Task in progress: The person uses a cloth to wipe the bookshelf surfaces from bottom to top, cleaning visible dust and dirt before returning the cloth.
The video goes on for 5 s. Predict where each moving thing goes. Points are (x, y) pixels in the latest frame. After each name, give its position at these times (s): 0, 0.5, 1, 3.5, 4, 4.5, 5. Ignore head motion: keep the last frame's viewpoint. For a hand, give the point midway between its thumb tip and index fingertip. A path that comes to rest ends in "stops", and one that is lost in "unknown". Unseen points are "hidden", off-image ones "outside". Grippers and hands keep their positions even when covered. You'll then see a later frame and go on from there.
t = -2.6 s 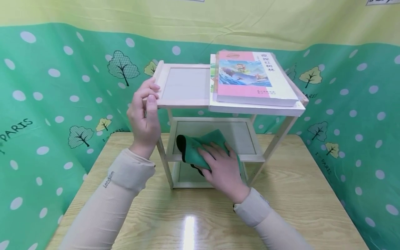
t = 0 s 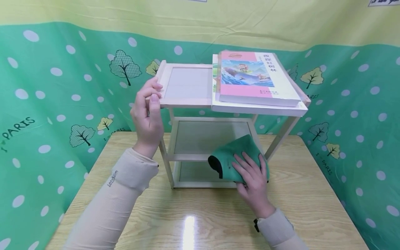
green cloth with black trim: (238, 158) (237, 158) (228, 157) (192, 49) (170, 88) (166, 91) (164, 89)
right hand: (237, 171) (242, 167) (238, 162) (192, 32) (180, 82) (184, 102) (184, 102)

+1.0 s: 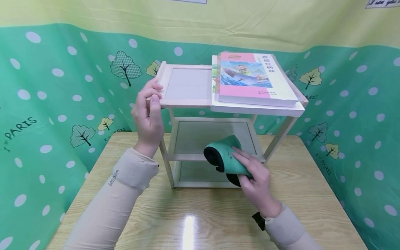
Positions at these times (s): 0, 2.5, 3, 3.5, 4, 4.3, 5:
green cloth with black trim: (227, 157) (191, 50) (170, 89) (166, 92) (164, 89) (163, 86) (162, 77)
right hand: (237, 162) (192, 34) (180, 82) (184, 103) (184, 102) (174, 101) (172, 95)

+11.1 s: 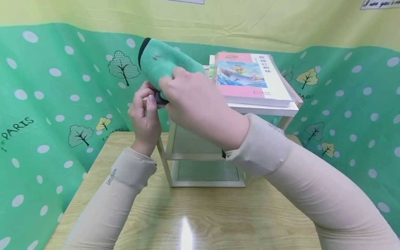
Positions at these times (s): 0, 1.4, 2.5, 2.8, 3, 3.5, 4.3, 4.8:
green cloth with black trim: (168, 66) (178, 62) (176, 62) (173, 65) (172, 65) (168, 74) (158, 90) (156, 106)
right hand: (172, 98) (169, 90) (170, 89) (170, 93) (171, 95) (174, 98) (166, 102) (164, 120)

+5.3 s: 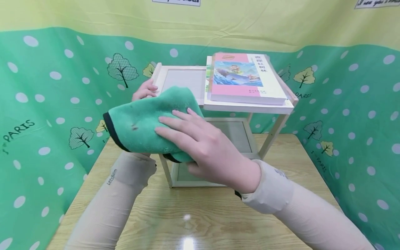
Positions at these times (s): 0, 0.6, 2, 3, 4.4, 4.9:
green cloth with black trim: (155, 124) (170, 149) (232, 151) (300, 161) (303, 128) (297, 125)
right hand: (175, 138) (179, 167) (247, 161) (310, 169) (308, 133) (300, 125)

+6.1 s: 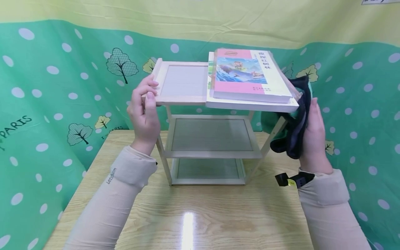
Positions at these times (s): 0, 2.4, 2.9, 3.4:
green cloth with black trim: (294, 122) hidden hidden (270, 138)

